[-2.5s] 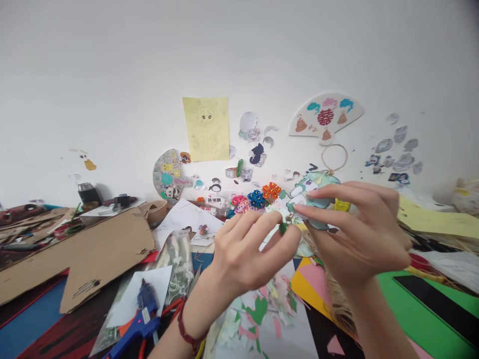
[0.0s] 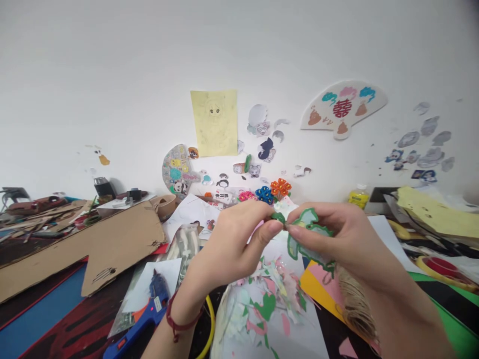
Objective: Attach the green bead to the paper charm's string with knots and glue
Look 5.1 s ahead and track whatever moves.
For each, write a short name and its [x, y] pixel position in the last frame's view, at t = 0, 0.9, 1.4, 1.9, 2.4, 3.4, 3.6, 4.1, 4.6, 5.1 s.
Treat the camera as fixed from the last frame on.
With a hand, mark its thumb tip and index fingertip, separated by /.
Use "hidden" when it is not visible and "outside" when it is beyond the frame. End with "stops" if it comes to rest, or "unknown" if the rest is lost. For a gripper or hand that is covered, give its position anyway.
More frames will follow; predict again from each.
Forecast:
green paper character charm with twine loop: [308, 235] [307, 237] [305, 238] [301, 243] [297, 251] [288, 250] [286, 252] [290, 254] [288, 255] [278, 245]
left hand: [283, 223]/[274, 236] [288, 233]/[279, 238] [285, 230]/[281, 235] [281, 221]/[273, 232] [283, 223]/[274, 233] [278, 222]/[270, 234] [281, 225]/[270, 235] [284, 228]/[271, 237] [282, 229]/[271, 235] [278, 223]/[270, 231]
right hand: [284, 225]/[289, 234] [288, 228]/[288, 232] [288, 226]/[285, 230] [283, 226]/[281, 223] [284, 223]/[285, 227] [279, 229]/[281, 227] [279, 228]/[279, 232] [280, 224]/[282, 229] [278, 226]/[281, 228] [274, 229]/[277, 220]

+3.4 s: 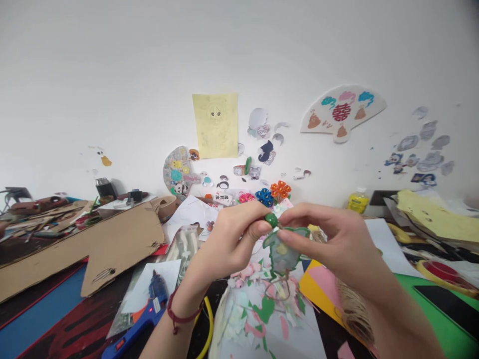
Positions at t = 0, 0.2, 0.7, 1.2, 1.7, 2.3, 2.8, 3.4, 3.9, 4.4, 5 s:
green paper character charm with twine loop: [285, 251] [284, 253] [287, 255] [285, 255] [275, 246] [292, 206] [306, 209] [283, 187] [278, 190] [288, 190] [276, 200]
green bead: [271, 219] [271, 220] [272, 224] [272, 224] [268, 220] [281, 235] [291, 247] [275, 225] [270, 220] [269, 225] [268, 231]
left hand: [275, 224]/[268, 236] [278, 226]/[268, 236] [281, 229]/[269, 238] [279, 230]/[269, 236] [276, 224]/[268, 233] [284, 239]/[273, 231] [285, 217]/[282, 228] [271, 204]/[269, 222] [269, 200]/[266, 214] [281, 210]/[275, 220] [158, 263]/[156, 276]
right hand: [277, 231]/[279, 228] [276, 230]/[277, 233] [278, 225]/[279, 230] [276, 227]/[279, 230] [272, 231]/[275, 222] [314, 206]/[294, 205] [324, 215]/[304, 214] [362, 186]/[390, 146] [294, 196]/[287, 199] [283, 202]/[285, 209] [269, 214]/[282, 225]

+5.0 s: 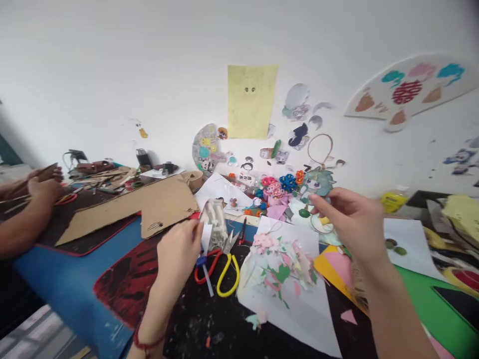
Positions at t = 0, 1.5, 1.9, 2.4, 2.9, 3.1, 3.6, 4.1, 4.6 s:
green paper character charm with twine loop: [317, 186] [354, 170] [372, 166] [390, 169] [378, 170] stops
green bead: [304, 212] [320, 194] [326, 182] [334, 183] [330, 187] [328, 192] [328, 192] [327, 191] [326, 188]
scissors with red and yellow handles: [224, 259] [248, 219] [274, 208] [284, 199] [280, 205] [278, 204] [276, 206] [273, 210] [272, 210]
left hand: [204, 224]/[200, 233] [248, 235]/[247, 228] [273, 230]/[266, 202] [284, 219]/[272, 196] [274, 224]/[267, 200] [272, 222]/[265, 201] [268, 224]/[262, 204] [261, 226]/[260, 211] [262, 226]/[259, 214]
right hand: [308, 198]/[319, 209] [338, 178]/[336, 190] [349, 170]/[349, 177] [357, 177]/[362, 178] [350, 179]/[357, 181] [344, 184]/[352, 184] [343, 183]/[351, 183] [343, 183]/[353, 183] [344, 179]/[351, 183]

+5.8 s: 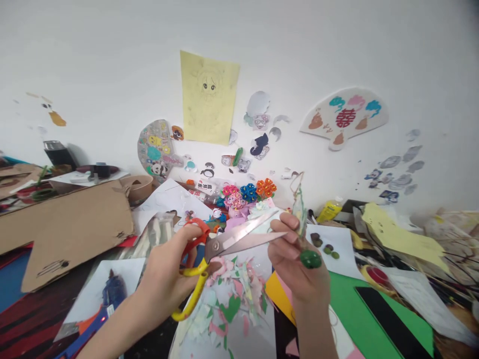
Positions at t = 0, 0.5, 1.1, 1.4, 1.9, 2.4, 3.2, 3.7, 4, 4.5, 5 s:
green paper character charm with twine loop: [299, 211] [271, 224] [303, 260] [299, 233] [284, 238] [276, 243] [283, 240] [292, 238] [296, 239] [295, 244] [298, 248]
green bead: [310, 259] [282, 267] [311, 294] [308, 247] [313, 235] [307, 246] [348, 252] [359, 269] [359, 284] [356, 294] [353, 292]
scissors with red and yellow handles: [214, 247] [269, 183] [340, 207] [324, 165] [287, 179] [278, 187] [232, 286] [229, 297] [236, 300] stops
left hand: [213, 256]/[204, 241] [282, 225]/[262, 195] [329, 239]/[311, 205] [300, 207]/[287, 182] [286, 216]/[262, 203] [255, 228]/[251, 210] [219, 308]/[197, 266] [218, 342]/[198, 297] [215, 334]/[212, 302] [216, 340]/[209, 301] [215, 337]/[206, 313]
right hand: [297, 234]/[293, 231] [265, 241]/[262, 232] [292, 246]/[266, 247] [256, 258]/[264, 239] [296, 238]/[286, 252] [286, 250]/[282, 253] [316, 247]/[324, 245] [325, 249]/[351, 248] [327, 254]/[365, 257] [337, 260]/[358, 263] [336, 261]/[353, 262]

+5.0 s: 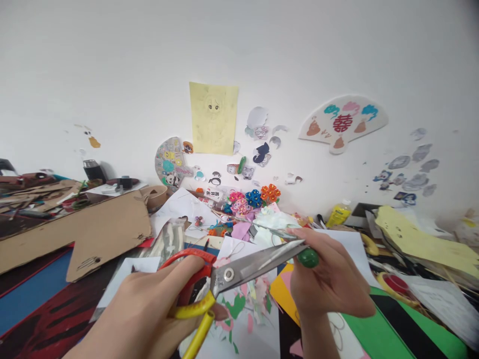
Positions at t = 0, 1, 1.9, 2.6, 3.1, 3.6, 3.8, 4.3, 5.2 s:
green paper character charm with twine loop: [271, 229] [262, 224] [249, 235] [247, 251] [266, 253] [261, 257] [260, 256] [257, 260] [263, 267]
green bead: [308, 257] [305, 230] [277, 222] [269, 226] [277, 225] [276, 224] [274, 224] [273, 229] [276, 237]
scissors with red and yellow handles: [226, 275] [212, 215] [237, 201] [227, 220] [227, 222] [212, 250] [206, 252] [204, 260] [209, 266]
left hand: [212, 299]/[205, 281] [211, 241]/[197, 238] [246, 218]/[229, 211] [247, 240]/[232, 231] [242, 232]/[232, 235] [207, 262]/[202, 241] [202, 267]/[193, 252] [201, 280]/[183, 274] [207, 286]/[182, 276]
right hand: [302, 239]/[303, 234] [283, 227]/[285, 231] [261, 226]/[268, 237] [267, 231]/[265, 223] [273, 225]/[277, 235] [273, 226]/[278, 231] [272, 227]/[275, 228] [268, 234]/[272, 229] [269, 240]/[282, 247]

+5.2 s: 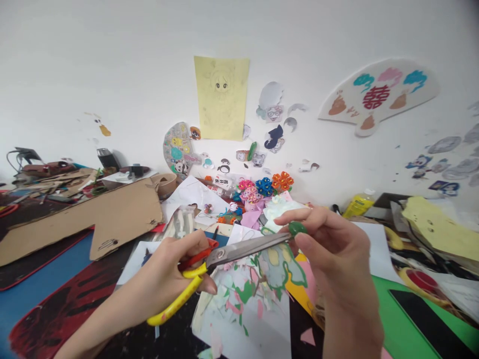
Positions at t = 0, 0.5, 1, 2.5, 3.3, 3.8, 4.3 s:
green paper character charm with twine loop: [280, 263] [281, 263] [280, 264] [269, 256] [267, 266] stops
green bead: [297, 229] [297, 229] [296, 229] [285, 226] [281, 234] [282, 235] [284, 236]
scissors with red and yellow handles: [218, 256] [218, 256] [218, 256] [198, 252] [197, 262] stops
left hand: [217, 277]/[190, 266] [217, 276]/[190, 266] [216, 278]/[187, 268] [162, 261]/[168, 255] [148, 278]/[179, 249] unknown
right hand: [287, 233]/[304, 242] [287, 233]/[304, 239] [287, 233]/[303, 238] [282, 225]/[294, 246] [279, 234]/[291, 252] [280, 235]/[294, 254] [282, 236]/[295, 256]

